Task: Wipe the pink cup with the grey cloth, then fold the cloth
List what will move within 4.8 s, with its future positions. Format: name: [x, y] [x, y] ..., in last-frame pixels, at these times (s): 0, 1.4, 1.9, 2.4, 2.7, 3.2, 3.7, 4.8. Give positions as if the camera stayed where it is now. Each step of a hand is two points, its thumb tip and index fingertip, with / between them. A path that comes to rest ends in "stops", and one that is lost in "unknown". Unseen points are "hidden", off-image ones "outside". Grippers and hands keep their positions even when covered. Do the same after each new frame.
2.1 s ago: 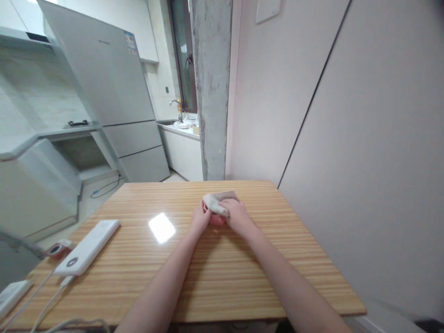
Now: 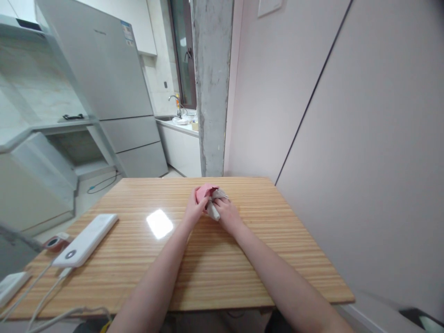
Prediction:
pink cup: [206, 195] [206, 194] [205, 197] [205, 196] [205, 197] [206, 194] [205, 196] [215, 194]

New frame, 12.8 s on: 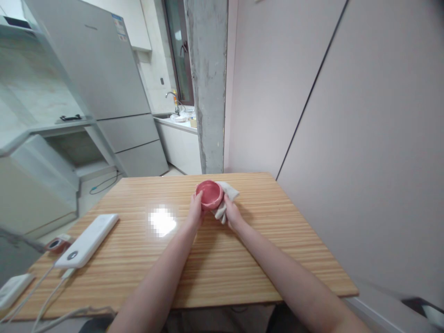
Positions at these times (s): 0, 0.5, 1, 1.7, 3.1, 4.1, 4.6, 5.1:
pink cup: [210, 195] [210, 198] [209, 194] [212, 203] [221, 187] [265, 186] stops
grey cloth: [225, 200] [227, 198] [218, 212] [227, 206] [216, 224] [203, 213] [205, 205] [209, 204]
right hand: [226, 191]/[219, 197] [225, 191]/[221, 197] [221, 193]/[216, 194] [225, 194]/[220, 194] [219, 199]/[225, 197] [223, 213]/[228, 207] [234, 199]/[236, 190] [233, 202]/[233, 193]

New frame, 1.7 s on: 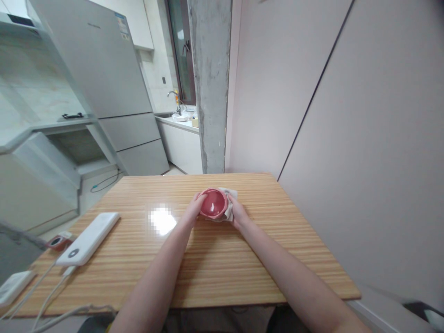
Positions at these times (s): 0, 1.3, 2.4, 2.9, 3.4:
pink cup: [214, 203] [223, 187] [267, 187] stops
grey cloth: [228, 206] [217, 224] [205, 213] [206, 204] [210, 204]
right hand: [227, 194]/[222, 194] [221, 199]/[226, 197] [224, 213]/[229, 208] [235, 199]/[237, 190] [234, 202]/[234, 193]

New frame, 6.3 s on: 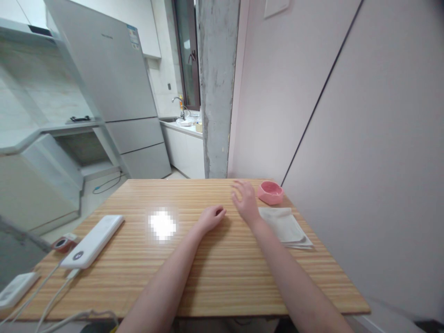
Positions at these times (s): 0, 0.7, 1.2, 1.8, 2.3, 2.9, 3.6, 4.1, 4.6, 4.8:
pink cup: [271, 193] [255, 190] [198, 186] [150, 196] [152, 198] [152, 198] [152, 198] [152, 198] [154, 195] [201, 192]
grey cloth: [286, 228] [286, 228] [286, 228] [286, 227] [223, 232] [134, 233] stops
left hand: [225, 212]/[223, 217] [224, 209]/[225, 204] [201, 198]/[197, 197] [160, 202]/[155, 201] unknown
right hand: [235, 194]/[231, 188] [251, 197]/[256, 196] [238, 206]/[241, 200] [259, 220]/[256, 220] [215, 210]/[220, 215] [221, 207]/[224, 211] [220, 211]/[219, 204] [224, 204]/[223, 201] [235, 196]/[228, 198] [237, 196]/[234, 194]

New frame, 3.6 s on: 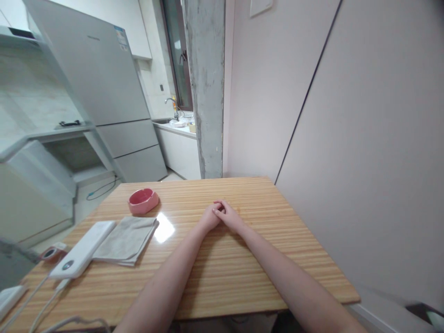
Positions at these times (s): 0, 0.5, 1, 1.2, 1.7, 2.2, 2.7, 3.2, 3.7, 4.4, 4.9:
pink cup: [144, 202] [144, 202] [147, 198] [194, 193] [216, 206] [215, 207] [215, 207] [213, 210] [211, 214] [205, 197] [211, 197]
grey cloth: [127, 240] [127, 240] [127, 240] [127, 240] [127, 240] [136, 238] [177, 242] [213, 208] [215, 201] [217, 199] [222, 198]
left hand: [224, 212]/[225, 214] [219, 210]/[222, 211] [162, 197]/[157, 199] [199, 201]/[194, 202] [223, 217]/[219, 216] [134, 223]/[135, 221] [180, 229]/[177, 223] [203, 190]/[201, 188] [206, 203]/[211, 203] [207, 195]/[200, 189] [210, 194]/[204, 191]
right hand: [214, 211]/[213, 204] [218, 204]/[217, 200] [228, 195]/[222, 198] [230, 195]/[228, 193] [225, 200]/[222, 195] [225, 200]/[222, 195] [222, 200]/[224, 192] [222, 202]/[219, 200] [216, 215]/[214, 208] [219, 214]/[211, 211] [218, 213]/[216, 216]

